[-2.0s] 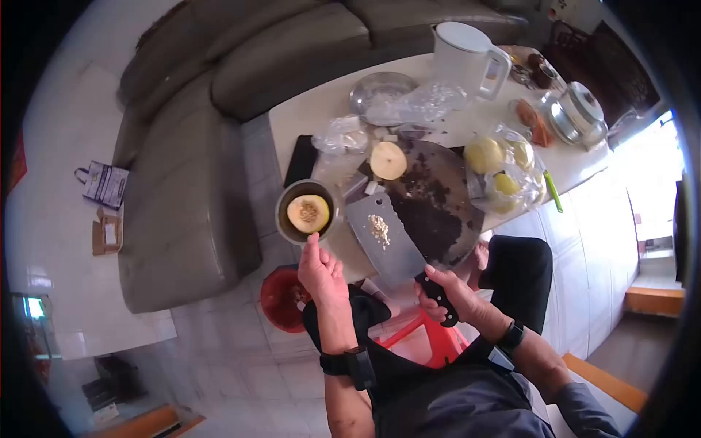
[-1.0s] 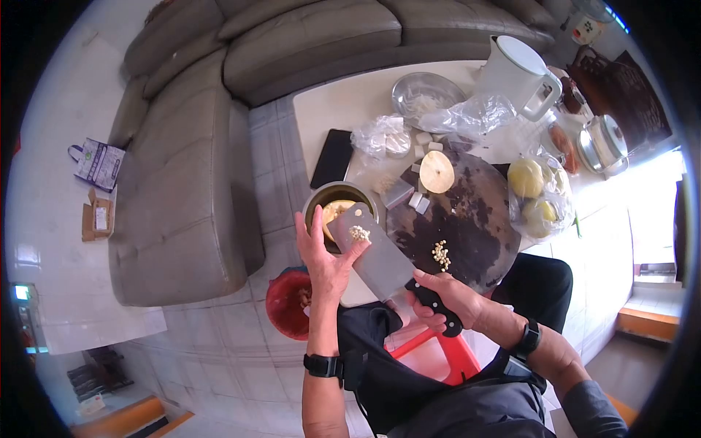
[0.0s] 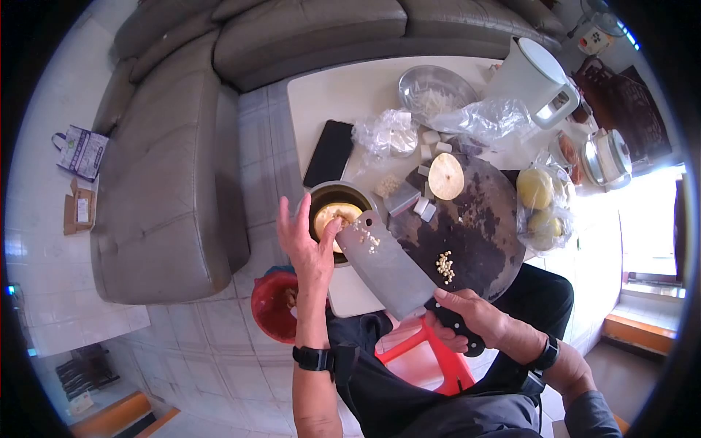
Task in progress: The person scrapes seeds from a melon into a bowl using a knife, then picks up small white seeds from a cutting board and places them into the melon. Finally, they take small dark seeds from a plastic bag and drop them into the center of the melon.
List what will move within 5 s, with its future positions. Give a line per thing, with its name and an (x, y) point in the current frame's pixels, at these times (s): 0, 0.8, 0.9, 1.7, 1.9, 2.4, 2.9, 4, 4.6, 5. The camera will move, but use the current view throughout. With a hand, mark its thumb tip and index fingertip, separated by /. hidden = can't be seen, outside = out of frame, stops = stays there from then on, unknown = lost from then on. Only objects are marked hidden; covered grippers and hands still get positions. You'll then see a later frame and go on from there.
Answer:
steel cleaver with black handle: (390, 270) (385, 275) (385, 275) (465, 287) (487, 287) (503, 289) (495, 292) (515, 278) (504, 239) (497, 251)
crushed white seeds: (366, 238) (341, 225) stops
left hand: (344, 224)/(305, 196) (359, 225)/(317, 192) (358, 222)/(317, 189) (336, 233)/(335, 225) (338, 254)/(343, 240) (327, 251)/(340, 231) (324, 262)/(332, 232) (454, 260)/(451, 246) (485, 250)/(456, 219) (487, 251)/(454, 219)
right hand: (438, 289)/(435, 322) (427, 291)/(425, 324) (429, 290)/(427, 324) (507, 317)/(492, 346) (523, 317)/(508, 346) (534, 319)/(519, 345) (526, 321)/(512, 346) (532, 312)/(514, 315) (523, 268)/(522, 277) (519, 277)/(516, 288)

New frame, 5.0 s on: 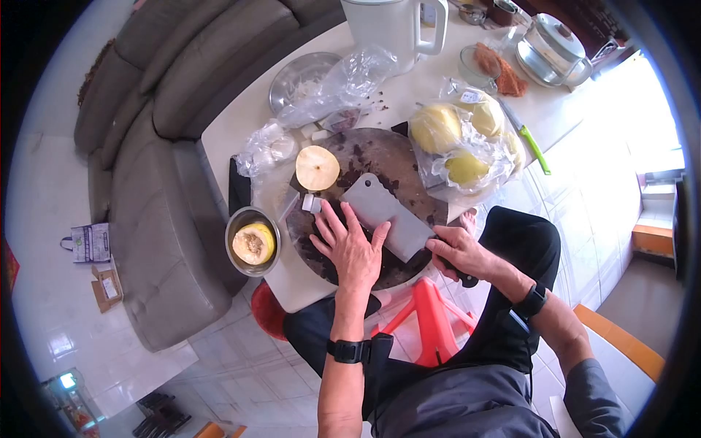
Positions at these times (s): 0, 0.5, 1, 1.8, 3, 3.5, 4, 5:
steel cleaver with black handle: (393, 221) (320, 251) (278, 261) (425, 245) (435, 240) (435, 237) (436, 236) (430, 226)
small round white seeds: (350, 249) (350, 249) (350, 249) (350, 249) (370, 233) (372, 231) (375, 228) (385, 220)
left hand: (386, 223)/(342, 203) (296, 252)/(270, 236) (255, 268)/(245, 246) (366, 268)/(340, 250) (351, 241)/(350, 233) (365, 246)/(356, 232) (360, 241)/(357, 231) (365, 227)/(361, 216)
right hand: (430, 243)/(436, 255) (359, 271)/(366, 284) (311, 282)/(322, 292) (453, 296)/(450, 289) (458, 290)/(458, 277) (458, 290)/(457, 277) (459, 288)/(458, 277) (459, 284)/(458, 258)

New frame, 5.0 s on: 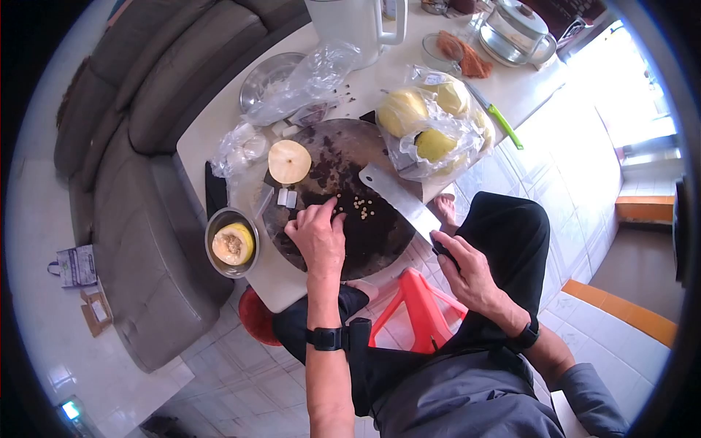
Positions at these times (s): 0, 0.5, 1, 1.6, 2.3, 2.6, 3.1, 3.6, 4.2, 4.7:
steel cleaver with black handle: (404, 206) (398, 202) (393, 199) (392, 227) (391, 218) (393, 221) (391, 208) (406, 222) (399, 206) (394, 198)
left hand: (340, 215)/(335, 204) (331, 212)/(326, 203) (319, 228)/(319, 219) (376, 169)/(352, 146) (377, 163)/(346, 135) unknown
right hand: (442, 261)/(437, 234) (430, 264)/(424, 231) (422, 262)/(421, 228) (406, 270)/(404, 246) (403, 266)/(397, 231) (405, 264)/(395, 229) (407, 251)/(400, 218) (432, 261)/(421, 231) (429, 251)/(412, 221) (407, 242)/(399, 209)

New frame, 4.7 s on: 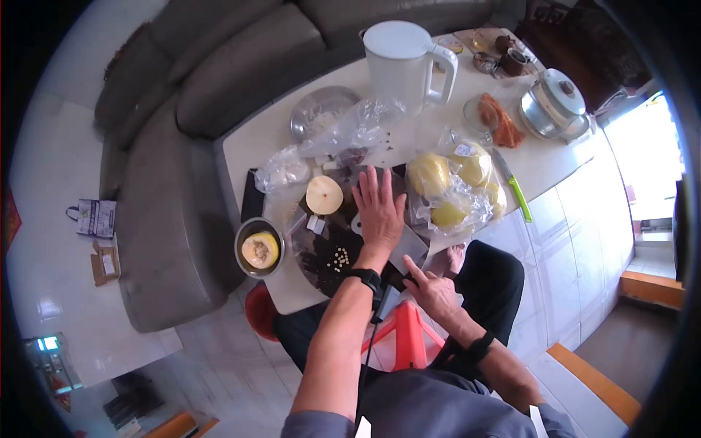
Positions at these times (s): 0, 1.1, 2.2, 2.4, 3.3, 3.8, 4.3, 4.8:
steel cleaver with black handle: (404, 247) (407, 258) (399, 234) (400, 251) (400, 244) (402, 250) (401, 249) (417, 262)
right hand: (407, 285)/(407, 257) (413, 296)/(411, 265) (413, 266)/(415, 244) (416, 277)/(428, 272) (414, 271)/(429, 272) (421, 275)/(439, 276) (420, 272)/(433, 266) (430, 278)/(449, 284)

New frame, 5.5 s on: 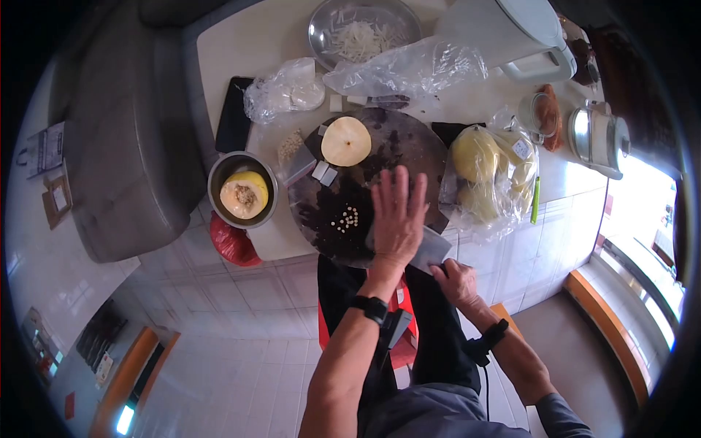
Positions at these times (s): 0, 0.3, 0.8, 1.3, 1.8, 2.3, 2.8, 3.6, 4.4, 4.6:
steel cleaver with black handle: (423, 246) (376, 242) (368, 239) (362, 245) (358, 249) (359, 246) (363, 245) (349, 237) (368, 236) (369, 237)
left hand: (426, 208)/(423, 176) (375, 194)/(365, 159) (373, 194)/(370, 160) (384, 204)/(395, 173) (387, 215)/(406, 183) (386, 213)/(407, 181) (385, 210)/(403, 178) (386, 190)/(404, 164) (403, 195)/(420, 169) (404, 196)/(420, 170)
right hand: (430, 270)/(447, 274) (384, 269)/(404, 274) (371, 273)/(390, 274) (358, 276)/(371, 283) (348, 272)/(355, 277) (353, 265)/(351, 276) (357, 264)/(354, 279) (355, 266)/(355, 282) stops

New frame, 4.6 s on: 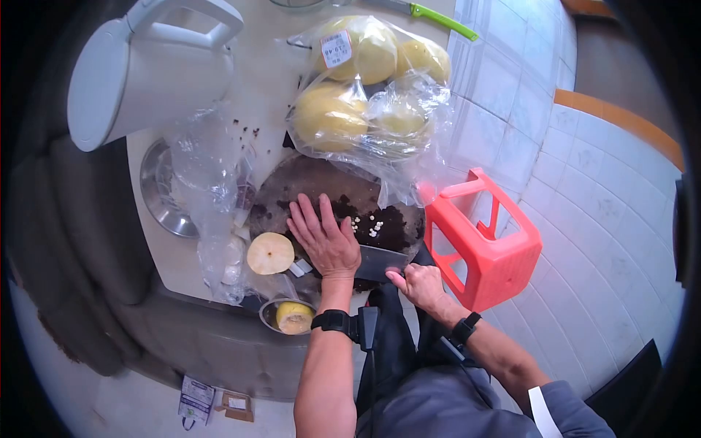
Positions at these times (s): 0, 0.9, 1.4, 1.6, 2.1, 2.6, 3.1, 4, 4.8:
steel cleaver with black handle: (370, 262) (383, 269) (381, 269) (378, 269) (377, 284) (381, 275) (390, 272) (391, 264) (374, 273)
left hand: (346, 217)/(322, 196) (350, 233)/(321, 220) (349, 227)/(318, 213) (345, 225)/(315, 213) (328, 266)/(300, 261) (342, 243)/(325, 231) (359, 227)/(330, 216) (358, 223)/(320, 212) (333, 245)/(311, 231)
right hand: (390, 278)/(408, 280) (406, 275)/(423, 274) (400, 277)/(417, 278) (396, 271)/(414, 273) (403, 294)/(420, 291) (404, 291)/(419, 293) (408, 282)/(422, 283) (414, 281)/(432, 282) (398, 289)/(413, 292)

